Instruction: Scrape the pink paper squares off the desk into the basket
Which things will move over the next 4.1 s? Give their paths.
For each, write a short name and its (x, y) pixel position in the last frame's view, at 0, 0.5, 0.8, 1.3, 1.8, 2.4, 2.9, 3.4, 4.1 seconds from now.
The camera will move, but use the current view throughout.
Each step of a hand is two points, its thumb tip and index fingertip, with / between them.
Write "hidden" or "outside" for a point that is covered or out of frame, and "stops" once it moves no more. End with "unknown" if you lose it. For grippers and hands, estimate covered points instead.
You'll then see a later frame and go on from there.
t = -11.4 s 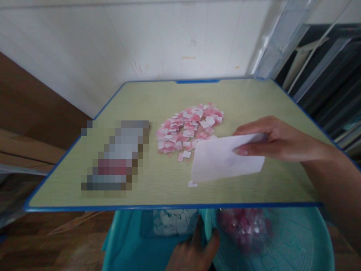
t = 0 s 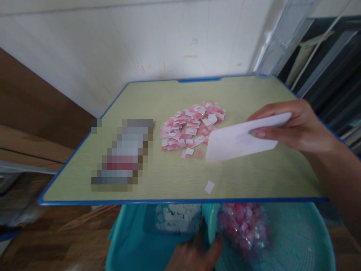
white plastic scraper: (244, 140) (243, 155) (229, 165) (221, 163) (236, 155) (233, 137) (235, 147) (226, 161) (267, 176)
white paper square: (209, 187) (208, 188) (194, 198) hidden hidden hidden hidden hidden hidden
pink paper squares: (199, 154) (199, 154) (199, 154) (199, 154) (199, 154) (199, 154) (208, 171) (218, 178) hidden
left hand: (203, 260)/(221, 240) (204, 264)/(222, 241) (208, 261)/(224, 239) (206, 264)/(223, 240) (204, 263)/(222, 241) (209, 265)/(222, 244) (204, 263)/(222, 240) (203, 261)/(222, 240) outside/(219, 238)
right hand: (252, 141)/(249, 130) (254, 155)/(248, 143) (240, 162)/(231, 153) (238, 171)/(225, 158) (257, 157)/(240, 151) (243, 143)/(232, 137) (255, 153)/(236, 146) (251, 165)/(229, 154) (284, 163)/(271, 175)

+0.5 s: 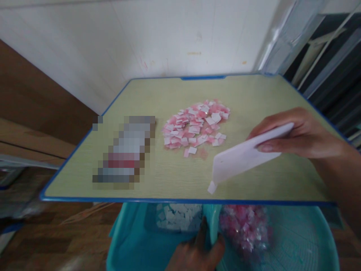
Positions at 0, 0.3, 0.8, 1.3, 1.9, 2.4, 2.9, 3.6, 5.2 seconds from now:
white plastic scraper: (249, 155) (235, 165) (227, 163) (242, 156) (238, 136) (241, 146) (231, 161) (274, 178) (290, 179)
white paper square: (212, 188) (198, 198) hidden hidden hidden hidden hidden hidden hidden
pink paper squares: (203, 154) (203, 154) (203, 154) (203, 154) (202, 153) (212, 171) (222, 178) hidden hidden
left hand: (204, 263)/(223, 241) (209, 260)/(225, 239) (206, 263)/(225, 240) (205, 262)/(223, 241) (209, 264)/(223, 244) (205, 262)/(223, 239) (203, 261)/(223, 240) outside/(220, 238) unknown
right hand: (260, 155)/(255, 143) (245, 162)/(237, 153) (244, 172)/(231, 158) (264, 158)/(246, 151) (249, 143)/(237, 136) (262, 154)/(242, 146) (257, 166)/(235, 154) (292, 164)/(277, 176) (308, 180)/(294, 177)

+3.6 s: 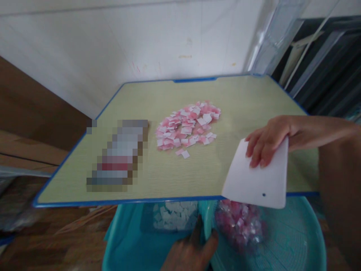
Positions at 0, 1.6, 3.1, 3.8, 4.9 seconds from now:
white plastic scraper: (258, 172) (275, 174) (219, 136) (217, 140) (205, 166)
white paper square: (185, 154) (185, 154) (184, 154) (188, 166) (173, 203)
right hand: (274, 159)/(261, 171) (290, 173)/(279, 171) (226, 135)/(219, 127) (224, 135)/(214, 129) (211, 152)/(200, 148)

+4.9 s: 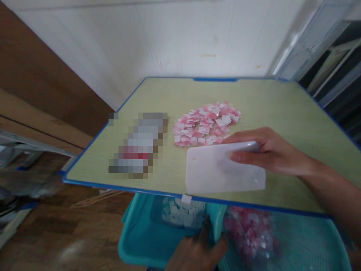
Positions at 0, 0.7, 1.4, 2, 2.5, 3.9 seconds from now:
white plastic scraper: (225, 168) (244, 143) (241, 153) (231, 162) (233, 138) (239, 163)
white paper square: hidden (200, 158) (201, 174) (194, 196) hidden hidden
left hand: (213, 256)/(225, 242) (209, 259)/(227, 241) (210, 255)/(225, 239) (210, 256)/(225, 242) (215, 258)/(227, 241) (205, 254)/(223, 238)
right hand: (233, 155)/(220, 149) (247, 132)/(242, 128) (246, 143)/(236, 137) (236, 154)/(226, 146) (248, 141)/(240, 130) (264, 162)/(247, 164)

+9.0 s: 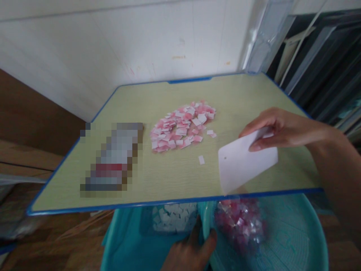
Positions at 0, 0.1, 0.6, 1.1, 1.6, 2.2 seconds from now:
white plastic scraper: (246, 160) (249, 162) (246, 144) (231, 142) (217, 153) (218, 158)
white paper square: (201, 160) (201, 160) (201, 160) (196, 162) (183, 184) (182, 192)
left hand: outside/(215, 235) outside/(214, 234) (200, 261)/(215, 234) (199, 258)/(217, 235) stops
right hand: (255, 155)/(242, 148) (258, 156)/(245, 150) (253, 143)/(243, 134) (232, 133)/(226, 130) (218, 147)/(209, 142) (219, 151)/(210, 145)

